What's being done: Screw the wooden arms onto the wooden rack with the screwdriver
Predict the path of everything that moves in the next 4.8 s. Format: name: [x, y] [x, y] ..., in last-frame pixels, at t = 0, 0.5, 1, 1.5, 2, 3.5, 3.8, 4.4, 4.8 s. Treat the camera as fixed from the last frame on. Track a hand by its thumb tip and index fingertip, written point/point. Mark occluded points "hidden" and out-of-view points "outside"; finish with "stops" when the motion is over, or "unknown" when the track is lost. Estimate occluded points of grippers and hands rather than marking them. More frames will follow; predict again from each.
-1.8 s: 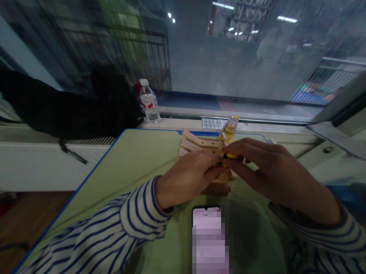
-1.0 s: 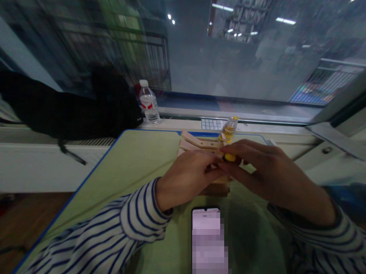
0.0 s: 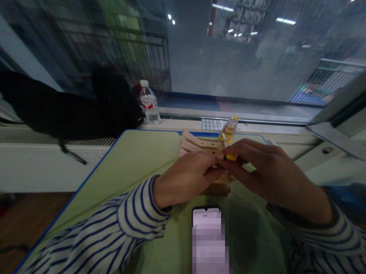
yellow and black screwdriver: [230, 159] [227, 160] [228, 159] [228, 159] [227, 160] [227, 158] [224, 161] stops
left hand: [224, 171]/[228, 172] [225, 171]/[224, 173] [220, 170]/[229, 170] [226, 173]/[226, 171] [221, 170]/[225, 169] [220, 169]/[225, 170] [209, 168]/[212, 166] [188, 178]/[188, 180] [190, 177]/[190, 178]
right hand: [226, 165]/[223, 158] [230, 167]/[218, 157] [228, 164]/[223, 157] [226, 165]/[221, 156] [231, 166]/[220, 158] [227, 164]/[219, 155] stops

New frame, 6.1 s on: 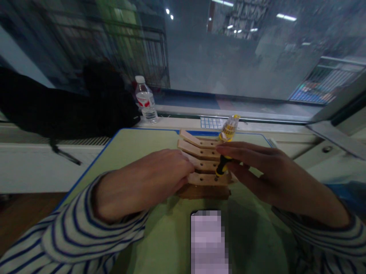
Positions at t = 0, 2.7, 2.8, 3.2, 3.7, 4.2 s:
right hand: [233, 169]/[216, 153] [229, 168]/[221, 152] [229, 168]/[220, 151] [233, 166]/[219, 151] [230, 167]/[223, 153] [227, 167]/[226, 154]

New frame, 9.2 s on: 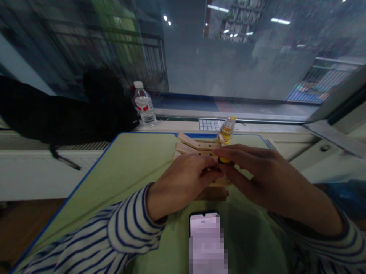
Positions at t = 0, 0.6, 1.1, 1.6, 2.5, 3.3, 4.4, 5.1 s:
right hand: [225, 169]/[212, 158] [222, 168]/[216, 159] [221, 170]/[214, 158] [225, 168]/[216, 163] [224, 170]/[217, 164] [223, 167]/[216, 157] [224, 168]/[213, 157] [221, 169]/[212, 156]

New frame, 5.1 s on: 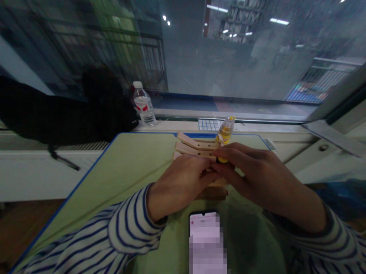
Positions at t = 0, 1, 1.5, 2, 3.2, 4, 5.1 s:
right hand: [219, 169]/[211, 155] [223, 166]/[217, 159] [225, 169]/[214, 152] [225, 165]/[216, 158] [224, 168]/[216, 162] [220, 168]/[214, 158] [222, 169]/[215, 163]

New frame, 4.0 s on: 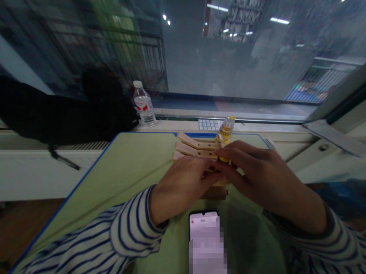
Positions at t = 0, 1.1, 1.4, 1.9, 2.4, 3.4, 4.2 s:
right hand: [220, 167]/[214, 158] [222, 168]/[215, 162] [222, 170]/[212, 158] [224, 165]/[217, 158] [224, 166]/[219, 160] [228, 171]/[217, 160] [225, 170]/[212, 160]

